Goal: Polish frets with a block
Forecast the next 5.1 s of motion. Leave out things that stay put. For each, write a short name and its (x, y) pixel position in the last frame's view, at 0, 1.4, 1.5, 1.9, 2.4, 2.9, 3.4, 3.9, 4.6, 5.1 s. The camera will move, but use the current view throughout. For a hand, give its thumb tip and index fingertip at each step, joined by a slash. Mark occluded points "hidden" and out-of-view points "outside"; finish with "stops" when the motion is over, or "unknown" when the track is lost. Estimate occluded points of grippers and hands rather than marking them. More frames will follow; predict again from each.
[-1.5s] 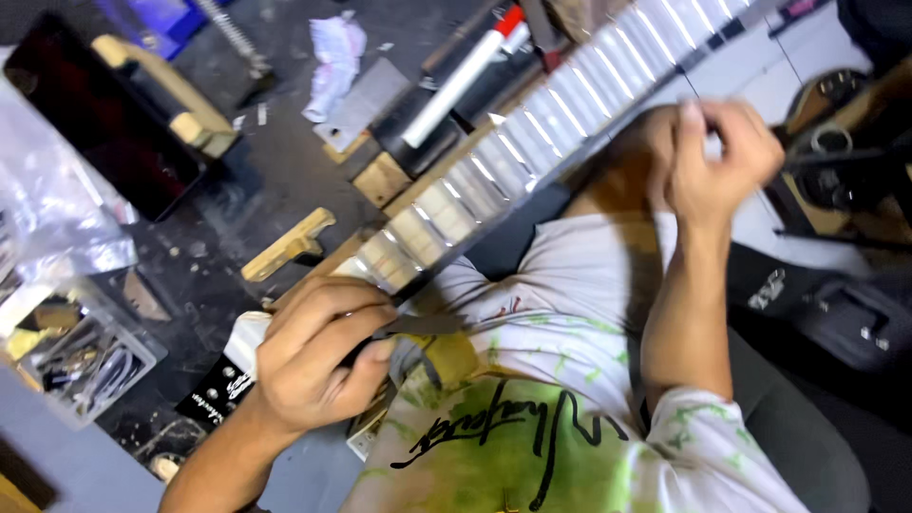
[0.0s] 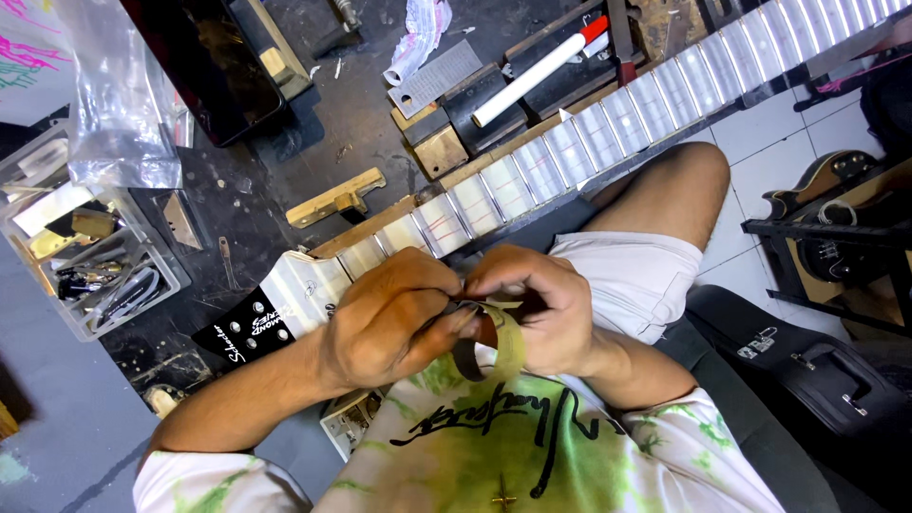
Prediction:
yellow-backed sandpaper strip on a small block: (489, 333) (517, 347) (519, 345) (502, 344) (564, 264) (543, 242) (518, 219) (534, 242) (495, 188) (497, 188)
left hand: (463, 318)/(451, 312) (477, 312)/(479, 312) (483, 309)/(485, 308) (466, 307)/(480, 308) (465, 252)/(436, 194) (461, 253)/(436, 194) (461, 262)/(435, 197) (463, 265)/(437, 204) (463, 261)/(435, 200) (460, 257)/(435, 200)
right hand: (456, 324)/(473, 302) (488, 322)/(479, 310) (486, 318)/(484, 307) (487, 324)/(479, 306) (550, 221)/(564, 213) (535, 209)/(554, 199) (508, 193)/(536, 173) (515, 217)/(548, 188) (491, 164)/(522, 138) (499, 164)/(522, 142)

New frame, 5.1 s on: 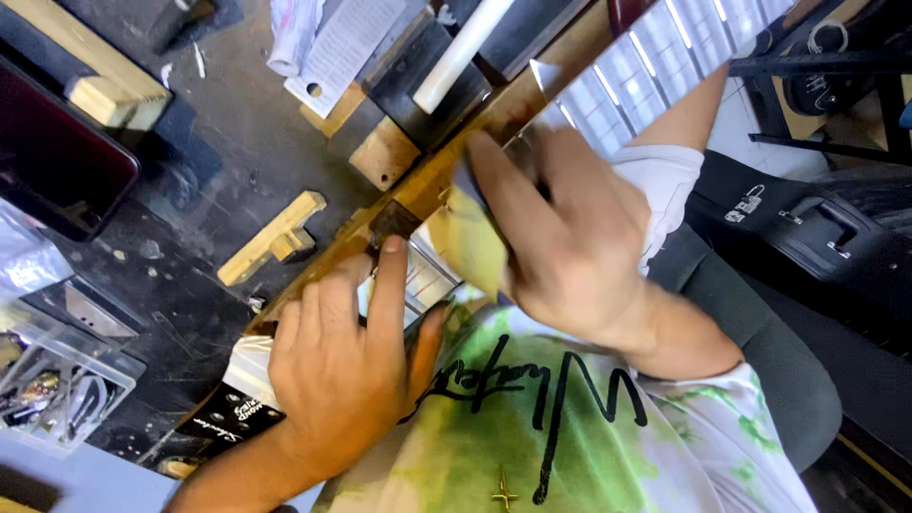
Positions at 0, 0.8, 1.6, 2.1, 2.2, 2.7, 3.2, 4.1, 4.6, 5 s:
yellow-backed sandpaper strip on a small block: (470, 235) (462, 221) (480, 238) (450, 229) (506, 266) (552, 305) (538, 302) (480, 252) (512, 273) (495, 239)
right hand: (466, 210)/(487, 152) (457, 206)/(480, 139) (492, 223)/(503, 182) (512, 205)/(501, 193) (504, 240)/(513, 191) (534, 288)/(547, 235) (516, 255)/(536, 233) (478, 213)/(497, 173) (489, 238)/(517, 203) (487, 204)/(500, 177)

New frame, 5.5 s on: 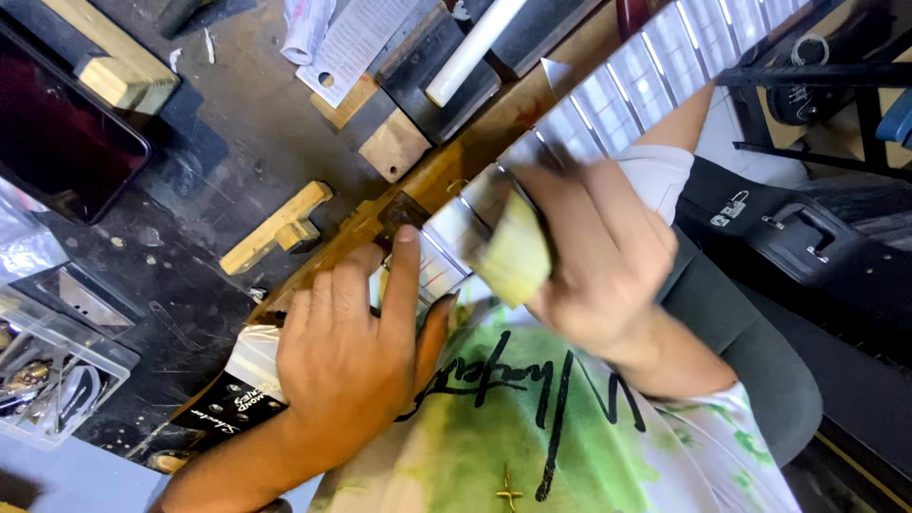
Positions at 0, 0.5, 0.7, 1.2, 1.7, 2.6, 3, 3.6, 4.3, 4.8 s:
yellow-backed sandpaper strip on a small block: (513, 245) (508, 253) (504, 251) (535, 264) (580, 284) (517, 247) (524, 259) (510, 265) (560, 273) (507, 249)
right hand: (496, 205)/(513, 171) (495, 224)/(522, 187) (513, 196)/(512, 167) (502, 252)/(537, 201) (558, 244)/(578, 224) (503, 233)/(529, 184) (501, 234)/(532, 196) (501, 226)/(529, 192) (544, 259)/(568, 216) (506, 236)/(523, 192)

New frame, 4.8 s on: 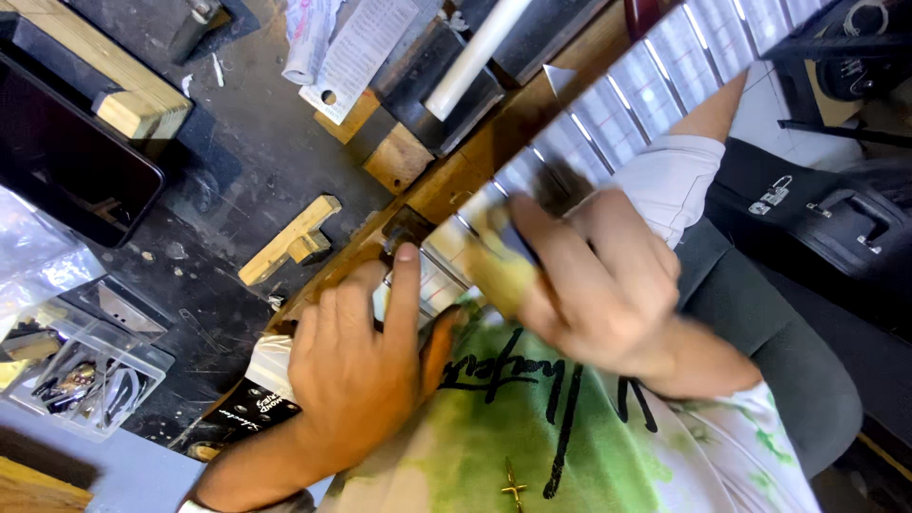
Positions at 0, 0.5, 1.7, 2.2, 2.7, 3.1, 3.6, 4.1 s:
yellow-backed sandpaper strip on a small block: (502, 265) (466, 233) (466, 242) (476, 251) (481, 254) (467, 239) (493, 245) (539, 279)
right hand: (499, 253)/(518, 205) (510, 243)/(502, 177) (508, 238)/(491, 172) (515, 214)/(508, 186) (518, 214)/(506, 186) (507, 201)/(506, 191) (526, 222)/(515, 179) (510, 276)/(540, 206)

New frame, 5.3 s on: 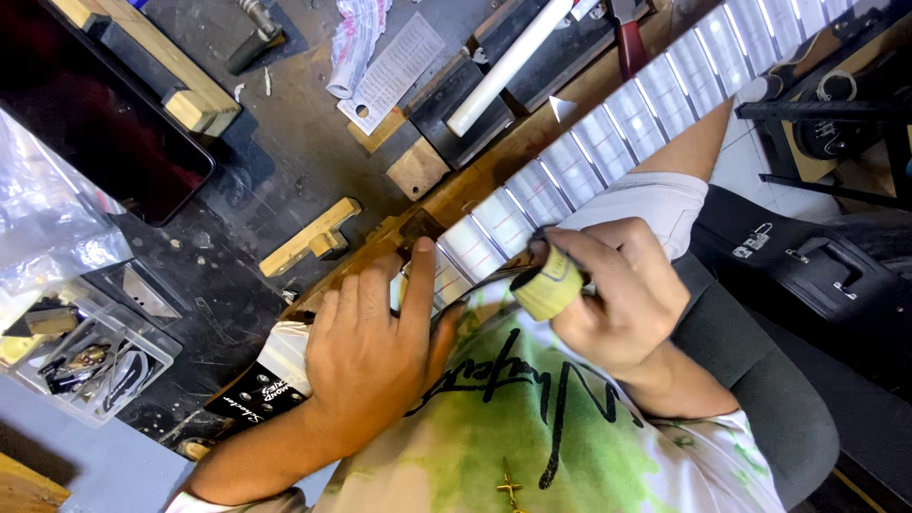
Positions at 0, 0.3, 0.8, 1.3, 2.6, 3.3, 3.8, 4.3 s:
yellow-backed sandpaper strip on a small block: (547, 282) (498, 240) (478, 221) (496, 236) (517, 445) (500, 390) (514, 393) (495, 383)
left hand: (462, 304)/(421, 241) (460, 307)/(421, 240) (462, 309)/(421, 238) (464, 307)/(424, 242) (500, 434)/(512, 398) (480, 373)/(473, 364) (485, 381)/(489, 374) (483, 407)/(473, 383)
right hand: (528, 264)/(552, 229) (479, 224)/(508, 179) (488, 182)/(493, 158) (498, 216)/(513, 178) (527, 410)/(514, 416) (567, 442)/(534, 388) (548, 451)/(506, 393) (504, 379)/(499, 324)

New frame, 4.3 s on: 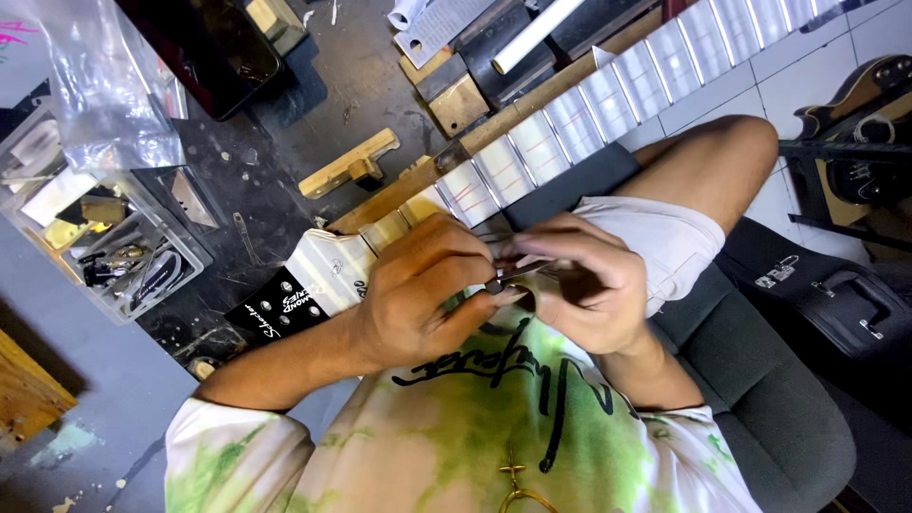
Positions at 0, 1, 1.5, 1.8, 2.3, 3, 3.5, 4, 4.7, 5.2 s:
yellow-backed sandpaper strip on a small block: (513, 289) (539, 326) (557, 317) (547, 328) (558, 336) (556, 348) (538, 341) (575, 350) (555, 239) (533, 228)
left hand: (502, 292)/(493, 281) (506, 288)/(504, 279) (509, 295)/(520, 284) (518, 304)/(519, 285) (525, 323)/(514, 299) (528, 310)/(521, 298) (517, 307)/(516, 301) (490, 299)/(470, 285) (464, 235)/(435, 172) (464, 236)/(437, 176)
right hand: (520, 297)/(521, 244) (521, 285)/(509, 280) (531, 276)/(521, 278) (512, 302)/(518, 290) (521, 313)/(520, 298) (551, 338)/(522, 313) (528, 318)/(511, 297) (537, 329)/(552, 301) (548, 202)/(568, 187) (528, 200)/(550, 182)

